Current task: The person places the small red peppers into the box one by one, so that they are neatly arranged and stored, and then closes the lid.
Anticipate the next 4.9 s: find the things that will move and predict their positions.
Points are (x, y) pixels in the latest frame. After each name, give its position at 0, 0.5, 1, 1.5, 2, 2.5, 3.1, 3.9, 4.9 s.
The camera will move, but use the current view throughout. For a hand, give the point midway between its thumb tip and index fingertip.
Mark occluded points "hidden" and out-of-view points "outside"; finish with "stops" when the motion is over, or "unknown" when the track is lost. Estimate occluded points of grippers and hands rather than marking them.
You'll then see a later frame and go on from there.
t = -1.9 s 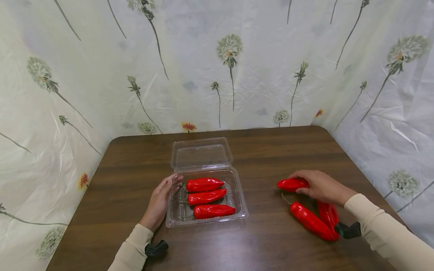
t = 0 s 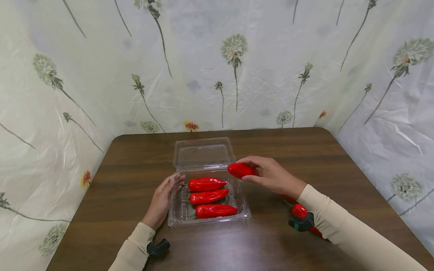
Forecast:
small red pepper: (244, 171) (234, 171) (223, 174) (212, 177) (204, 181) (201, 183) (202, 184) (205, 190) (205, 190)
small red pepper: (289, 199) (274, 189) stops
right hand: (247, 172) (238, 172) (227, 175) (219, 177) (212, 179) (209, 181) (209, 181) (234, 166) (270, 178)

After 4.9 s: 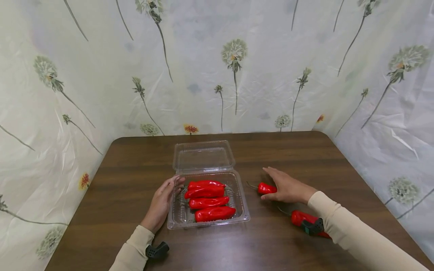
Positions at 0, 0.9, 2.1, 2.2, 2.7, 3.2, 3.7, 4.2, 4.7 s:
small red pepper: (271, 190) (272, 190) (265, 177) (264, 175) (254, 171) (241, 173) (227, 181) (218, 190) (214, 193)
right hand: (269, 181) (272, 186) (263, 177) (262, 176) (253, 173) (241, 174) (227, 184) (219, 191) (216, 193)

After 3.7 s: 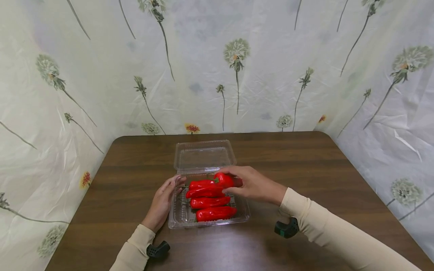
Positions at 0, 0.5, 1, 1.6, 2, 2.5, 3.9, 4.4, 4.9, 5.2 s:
small red pepper: (229, 181) (220, 189) (215, 193) (211, 196) (211, 198) (216, 199) stops
small red pepper: (309, 222) (309, 222) (309, 222) (309, 222) (309, 222) (309, 222) (309, 222) (310, 222) (307, 216) (301, 211)
right hand: (228, 184) (221, 191) (218, 193) (213, 196) (212, 197) (226, 187) (299, 212) (301, 218) (300, 211) (294, 206)

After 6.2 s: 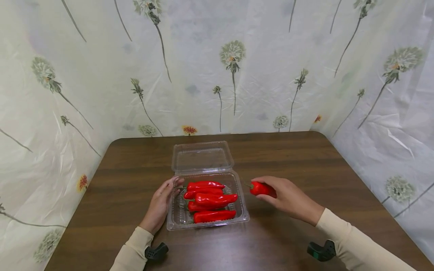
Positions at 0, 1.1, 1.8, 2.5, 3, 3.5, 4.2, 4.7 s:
small red pepper: (265, 190) (230, 182) (208, 180) (203, 183) (206, 182) (210, 182) stops
right hand: (261, 189) (229, 183) (208, 180) (205, 182) (207, 182) (215, 181) (234, 177) (248, 165)

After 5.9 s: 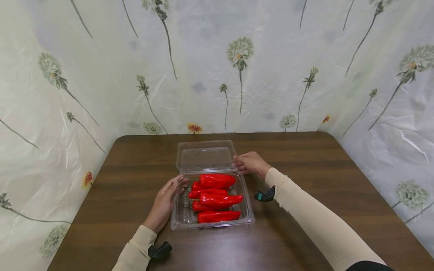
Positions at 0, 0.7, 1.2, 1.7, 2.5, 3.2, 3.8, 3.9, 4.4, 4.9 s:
left hand: (191, 177) (190, 176) (182, 161) (192, 156) (191, 157) (191, 155) (190, 153) (190, 153) (189, 156) (187, 162)

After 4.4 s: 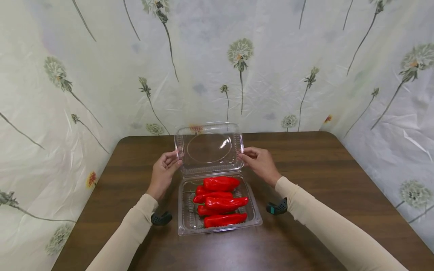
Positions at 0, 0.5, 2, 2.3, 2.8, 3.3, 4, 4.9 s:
clear plastic box with hinged lid: (216, 184) (216, 185) (218, 199) stops
left hand: (190, 156) (189, 162) (189, 189) (189, 189) (186, 189) (178, 202) (194, 229) (194, 229)
right hand: (247, 154) (248, 157) (256, 182) (257, 183) (255, 184) (254, 185) (255, 185) (271, 204)

